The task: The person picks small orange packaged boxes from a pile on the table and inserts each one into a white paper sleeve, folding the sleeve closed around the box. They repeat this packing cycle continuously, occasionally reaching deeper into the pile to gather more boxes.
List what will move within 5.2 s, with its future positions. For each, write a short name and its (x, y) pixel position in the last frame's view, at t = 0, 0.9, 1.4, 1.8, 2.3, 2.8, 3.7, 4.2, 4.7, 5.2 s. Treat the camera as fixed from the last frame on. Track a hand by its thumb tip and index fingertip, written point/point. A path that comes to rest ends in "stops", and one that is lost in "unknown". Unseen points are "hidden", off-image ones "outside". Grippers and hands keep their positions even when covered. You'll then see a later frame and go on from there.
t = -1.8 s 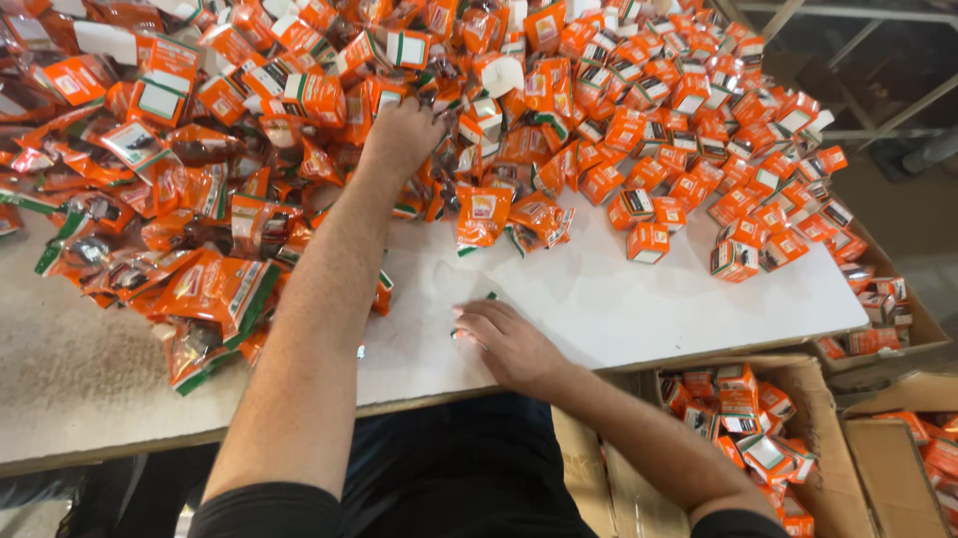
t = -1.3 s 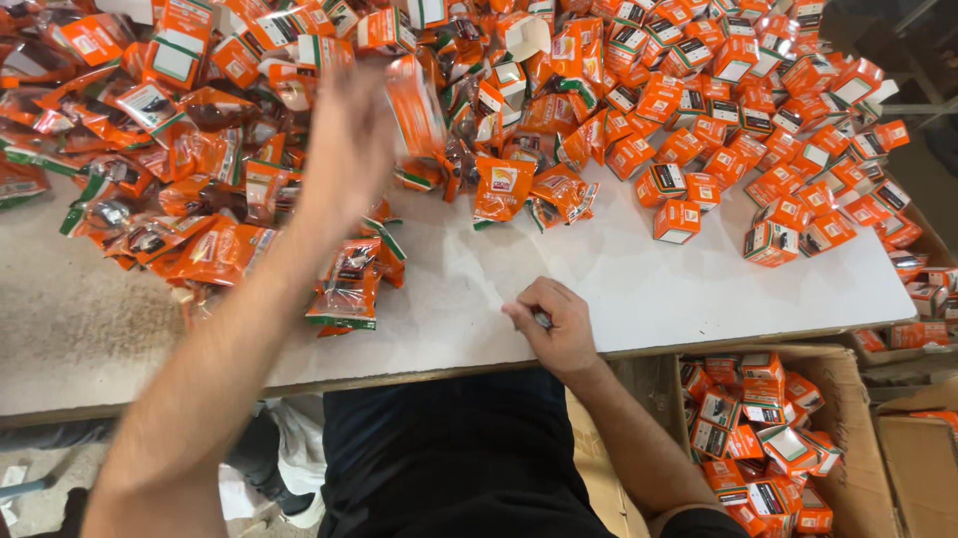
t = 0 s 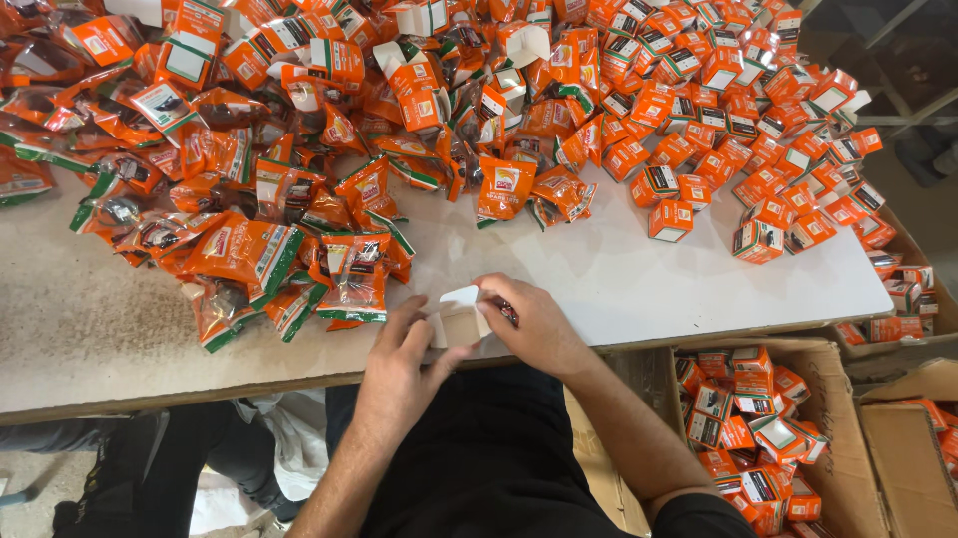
small orange carton: (458, 318) (457, 302) (461, 310) (464, 306) (467, 308) (466, 316) (468, 317) (524, 280) (581, 242) (642, 202)
small orange carton: hidden hidden hidden hidden hidden hidden hidden hidden (420, 86) (465, 301)
small orange carton: hidden hidden hidden hidden hidden hidden hidden hidden (465, 75) (516, 283)
orange and green plastic pouch: (504, 311) (466, 298) (462, 317) (458, 308) hidden hidden hidden hidden hidden hidden
orange and green plastic pouch: (558, 194) (558, 194) (558, 194) (558, 194) (558, 194) (558, 194) (558, 194) (558, 194) (607, 207) (552, 290)
left hand: (460, 350)/(427, 332) (465, 335)/(452, 280) (466, 339)/(453, 303) (462, 336)/(435, 286) (462, 338)/(460, 314) (466, 342)/(451, 325) (457, 341)/(461, 330) (433, 217)/(435, 167) (425, 136)/(410, 55) (458, 342)/(451, 287)
right hand: (481, 304)/(475, 283) (471, 322)/(454, 297) (473, 337)/(458, 300) (471, 325)/(457, 302) (479, 337)/(470, 300) (477, 340)/(462, 306) (483, 342)/(468, 317) (581, 201)/(593, 171) (582, 201)/(607, 204) (515, 310)/(521, 245)

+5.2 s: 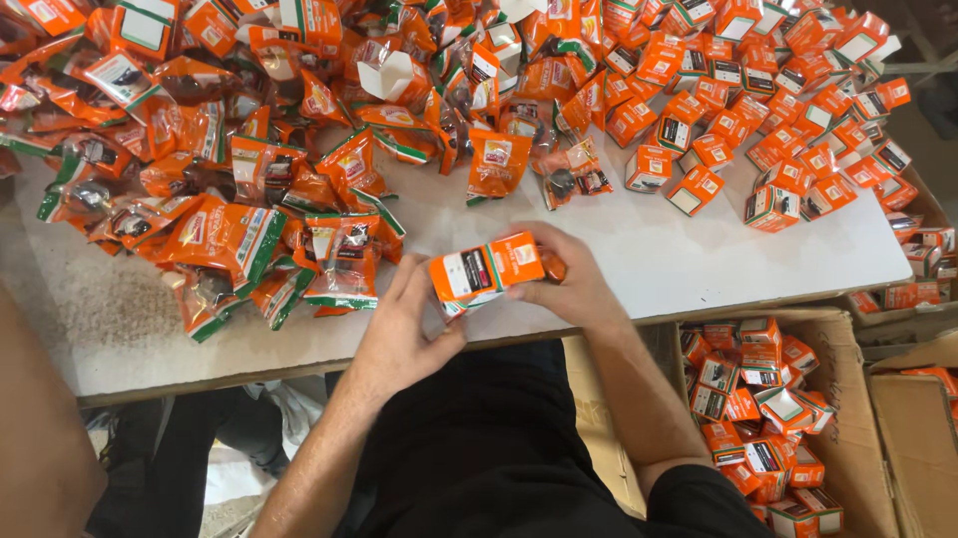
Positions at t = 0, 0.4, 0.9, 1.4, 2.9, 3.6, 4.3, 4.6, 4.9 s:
small orange carton: (461, 279) (464, 282) (475, 309) (478, 308) (481, 300) (480, 293) (477, 309) (476, 309) (486, 303)
small orange carton: (513, 260) (545, 229) stops
orange and green plastic pouch: (551, 266) (541, 284) (519, 294) (518, 294) (478, 306) (476, 298) hidden hidden hidden
left hand: (455, 321)/(445, 265) (462, 317)/(448, 270) (440, 337)/(452, 313) (484, 340)/(458, 312) (482, 334)/(472, 289) (474, 331)/(472, 304) (470, 330)/(450, 317) (473, 335)/(453, 313) (466, 344)/(474, 320)
right hand: (513, 288)/(518, 218) (503, 287)/(521, 250) (494, 293)/(502, 265) (491, 295)/(493, 272) (497, 302)/(489, 288) (505, 310)/(508, 273) (491, 327)/(474, 301) (484, 328)/(473, 303) (497, 334)/(486, 311)

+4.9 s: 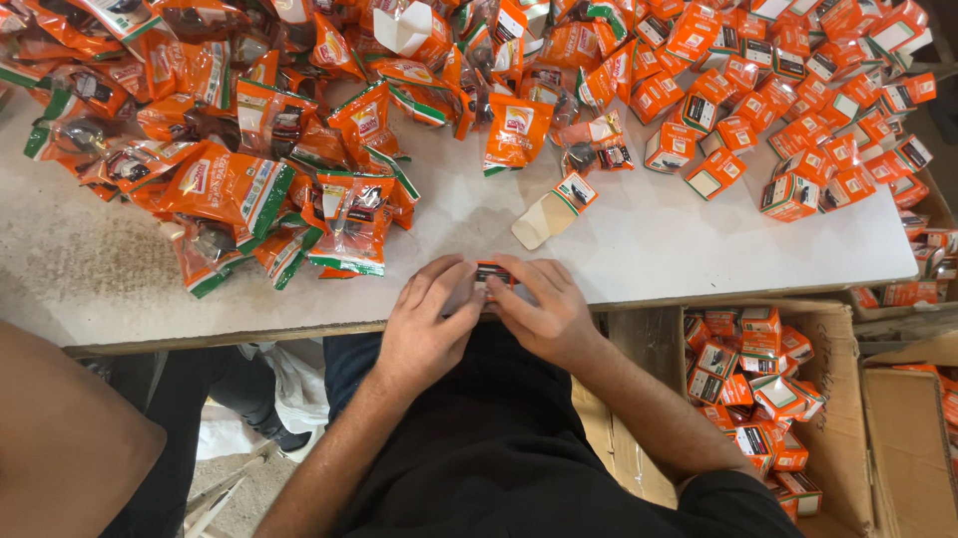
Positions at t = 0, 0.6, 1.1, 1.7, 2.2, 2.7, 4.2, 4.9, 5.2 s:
small orange carton: (493, 276) (691, 180) stops
small orange carton: (557, 209) (557, 209) (557, 209) (557, 209) (572, 184) (509, 270) (487, 258) stops
orange and green plastic pouch: (350, 223) (377, 220) (417, 221) (531, 262) (657, 248) (613, 295) (495, 251) (493, 273) (492, 274)
orange and green plastic pouch: hidden (416, 225) (457, 245) (425, 232) stops
orange and green plastic pouch: hidden (388, 177) (420, 166) (410, 169) stops
left hand: (471, 316)/(481, 292) (387, 242)/(382, 227) (413, 201)/(400, 214) (519, 297)/(506, 296) (568, 225)/(592, 217) (506, 277)/(515, 260) (494, 290)/(474, 231) (502, 298)/(486, 255) (499, 297)/(485, 257)
right hand: (502, 308)/(494, 284) (533, 274)/(545, 229) (475, 264)/(494, 204) (513, 292)/(548, 212) (658, 232)/(655, 209) (583, 268)/(585, 281) (505, 302)/(482, 270) (510, 279)/(500, 260) (495, 276)/(498, 257)

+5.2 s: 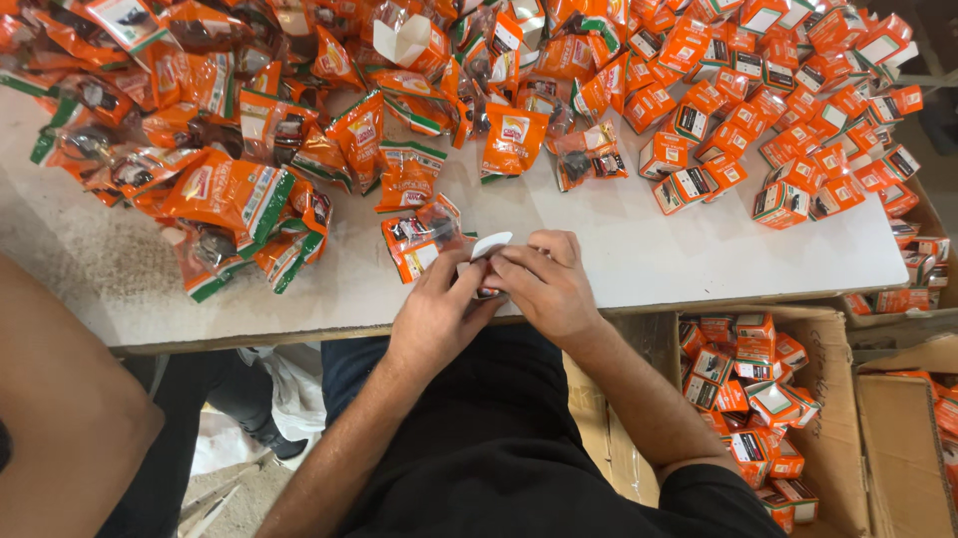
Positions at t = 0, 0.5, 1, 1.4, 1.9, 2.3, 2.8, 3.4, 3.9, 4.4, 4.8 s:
small orange carton: (488, 269) (494, 276) (484, 268) (482, 277) (481, 272) (596, 209) (622, 184) stops
small orange carton: (409, 40) (409, 40) (409, 40) (409, 40) (409, 40) (409, 40) (411, 36) (473, 282) (469, 272) (473, 255) (466, 261)
orange and green plastic pouch: (422, 238) (422, 238) (422, 238) (422, 238) (422, 238) (424, 235) (469, 272) (520, 257) (494, 254) (541, 253) (474, 274)
left hand: (496, 302)/(481, 263) (494, 308)/(481, 270) (484, 299)/(480, 274) (480, 304)/(467, 284) (476, 302)/(474, 287) (405, 269)/(399, 239) (430, 60)/(417, 34) (440, 315)/(450, 294) (468, 311)/(444, 294) (471, 287)/(457, 240) (466, 297)/(461, 242)
right hand: (491, 282)/(494, 263) (501, 281)/(512, 259) (501, 296)/(493, 274) (500, 297)/(486, 268) (492, 300)/(484, 276) (551, 225)/(557, 200) (455, 288)/(462, 273) (498, 257)/(508, 246) (481, 247)/(485, 237) (541, 275)/(557, 237) (488, 289)/(470, 264)

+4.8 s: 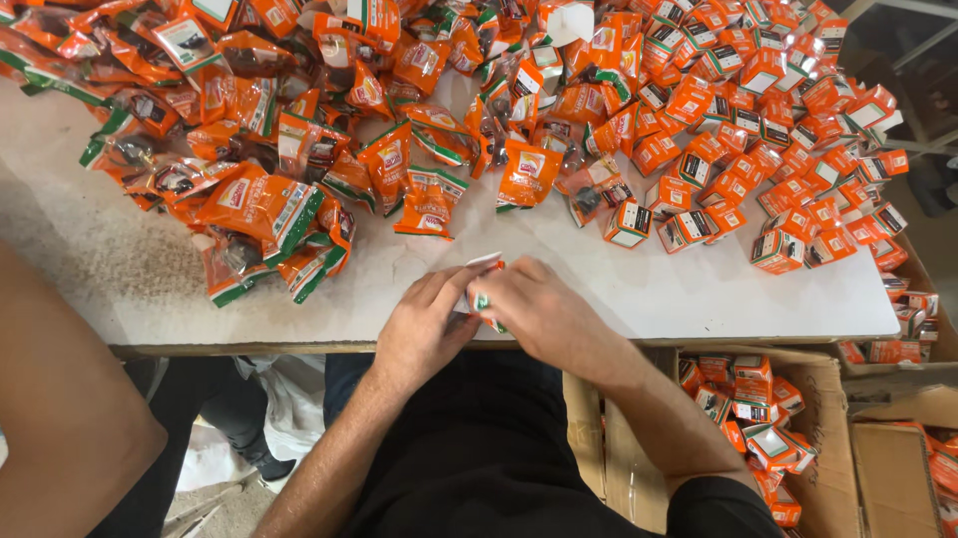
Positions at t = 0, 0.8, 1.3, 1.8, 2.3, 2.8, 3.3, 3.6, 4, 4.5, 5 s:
small orange carton: (627, 224) (627, 224) (627, 224) (627, 224) (627, 224) (661, 204) stops
small orange carton: (477, 287) (480, 283) (484, 281) (479, 295) (478, 299) (617, 227) stops
small orange carton: hidden hidden hidden hidden hidden (371, 17) (369, 16) (363, 8) (478, 294) (482, 280) (474, 281)
orange and green plastic pouch: (430, 202) (430, 202) (430, 202) (430, 202) (430, 202) (446, 202) (485, 296) (515, 298) (524, 303) (516, 280) (498, 286)
left hand: (474, 321)/(475, 268) (479, 320)/(466, 276) (469, 319)/(477, 290) (468, 322)/(463, 304) (469, 330)/(472, 312) (444, 244)/(451, 216) outside outside (454, 314)/(476, 304) (480, 310)/(469, 281) (485, 319)/(478, 257)
right hand: (497, 315)/(482, 289) (480, 294)/(485, 288) (497, 315)/(496, 280) (491, 318)/(480, 285) (483, 329)/(481, 300) (591, 250)/(604, 223) (482, 304)/(478, 287) (504, 291)/(493, 279) (499, 293)/(509, 278) (491, 284)/(506, 255) (512, 320)/(494, 294)

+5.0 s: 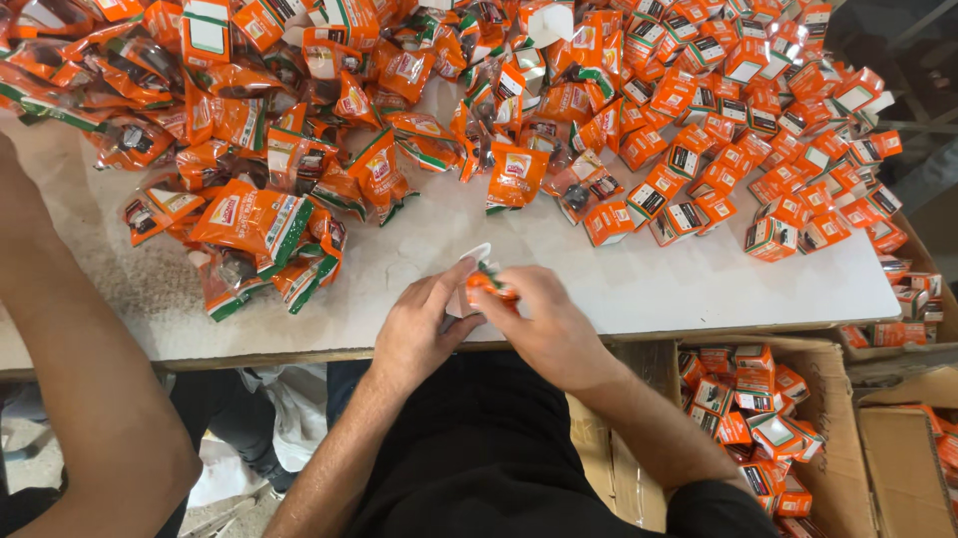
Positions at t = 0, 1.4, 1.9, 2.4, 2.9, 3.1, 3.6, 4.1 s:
small orange carton: (608, 223) (608, 223) (608, 223) (608, 223) (631, 206) (640, 188) hidden hidden
small orange carton: (467, 284) (481, 292) (475, 302) (471, 299) (620, 236) (625, 207) (613, 222) (613, 222)
small orange carton: hidden hidden hidden (509, 85) (509, 85) (509, 85) (526, 67) (511, 97)
orange and green plastic pouch: (581, 184) (581, 184) (581, 184) (581, 184) (581, 184) (581, 184) (531, 260) (553, 298)
left hand: (480, 321)/(470, 260) (473, 323)/(469, 300) (467, 321)/(448, 290) (471, 322)/(447, 291) (470, 333)/(453, 286) (468, 334)/(452, 287) (532, 114)/(542, 95) (502, 139)/(525, 125)
right hand: (507, 320)/(487, 296) (492, 320)/(485, 290) (483, 329)/(474, 298) (479, 330)/(476, 305) (600, 240)/(617, 213) (599, 218)/(628, 185) (514, 266)/(524, 242) (536, 286)/(524, 274)

